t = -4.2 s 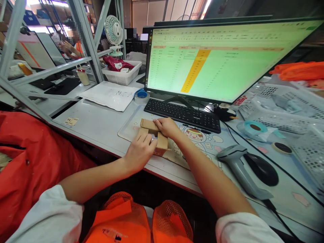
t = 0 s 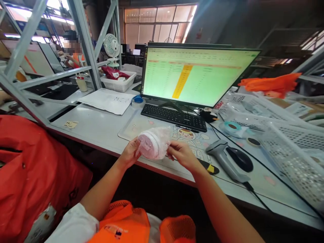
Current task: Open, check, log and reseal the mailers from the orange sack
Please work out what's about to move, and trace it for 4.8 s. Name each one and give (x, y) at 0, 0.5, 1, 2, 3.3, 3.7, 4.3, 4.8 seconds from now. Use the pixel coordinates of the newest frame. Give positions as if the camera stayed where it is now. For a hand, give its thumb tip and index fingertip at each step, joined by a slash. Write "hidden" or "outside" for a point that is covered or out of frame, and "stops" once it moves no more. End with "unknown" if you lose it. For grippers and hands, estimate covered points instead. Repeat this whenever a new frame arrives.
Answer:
round pink and white compact: (148, 144) (155, 144) (159, 144) (164, 144) (162, 145) (162, 146) (161, 142) (177, 140)
clear bubble wrap pouch: (159, 141) (165, 143) (164, 149) (171, 152) hidden hidden hidden (150, 153)
grey barcode scanner: (224, 158) (224, 158) (224, 158) (224, 158) (196, 152) (218, 149) (223, 158) (223, 158)
left hand: (141, 140)/(149, 139) (150, 146)/(151, 138) (152, 144)/(152, 137) (167, 151)/(160, 137) (163, 149)/(158, 140) (163, 150)/(159, 140) (163, 150)/(164, 133) (151, 134)/(155, 134)
right hand: (164, 148)/(166, 153) (176, 142)/(173, 137) (166, 151)/(164, 143) (169, 147)/(167, 143) (195, 158)/(196, 154) (210, 150)/(217, 147) (162, 142)/(158, 136) (186, 141)/(173, 133)

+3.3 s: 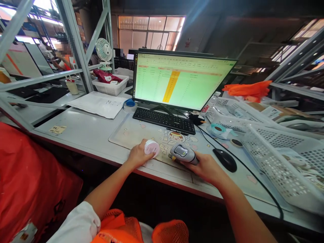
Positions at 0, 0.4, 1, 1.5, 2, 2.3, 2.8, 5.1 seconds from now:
round pink and white compact: (152, 148) (152, 150) (150, 145) (166, 143) (153, 149) (156, 148) (157, 149) (170, 177)
clear bubble wrap pouch: hidden hidden hidden (140, 158) (144, 163) (144, 161) (144, 162) (152, 155)
grey barcode scanner: (184, 155) (204, 151) (209, 160) stops
left hand: (154, 153)/(148, 144) (153, 153)/(149, 143) (152, 155)/(153, 137) (141, 138)/(146, 138) (150, 149)/(152, 149) (148, 148)/(151, 148) (149, 150)/(153, 148) (167, 200)/(179, 190)
right hand: (183, 161)/(184, 157) (198, 152)/(204, 149) (151, 146)/(148, 139) (174, 144)/(163, 137) (152, 153)/(152, 139) (160, 149)/(156, 141) (161, 149)/(156, 142) (170, 168)/(161, 174)

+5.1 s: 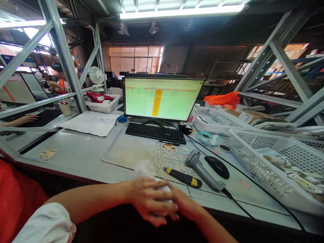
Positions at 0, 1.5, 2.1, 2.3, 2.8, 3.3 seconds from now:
round pink and white compact: (165, 193) (136, 152) stops
clear bubble wrap pouch: (145, 171) (133, 169) stops
left hand: (164, 220)/(175, 206) (138, 152)/(137, 151) stops
right hand: (163, 182)/(156, 190) (214, 164)/(211, 157) stops

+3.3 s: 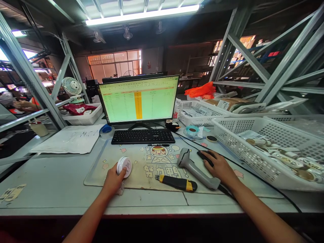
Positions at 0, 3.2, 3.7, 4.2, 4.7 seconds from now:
clear bubble wrap pouch: (120, 188) hidden hidden (67, 203) (100, 173)

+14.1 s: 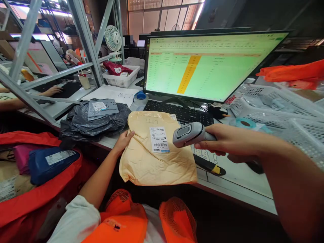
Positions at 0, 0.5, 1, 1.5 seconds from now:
grey barcode scanner: (191, 135) (220, 139) hidden hidden
right hand: (192, 145)/(193, 145) (215, 144)/(223, 147) (196, 123)/(198, 119) (188, 121)/(192, 119)

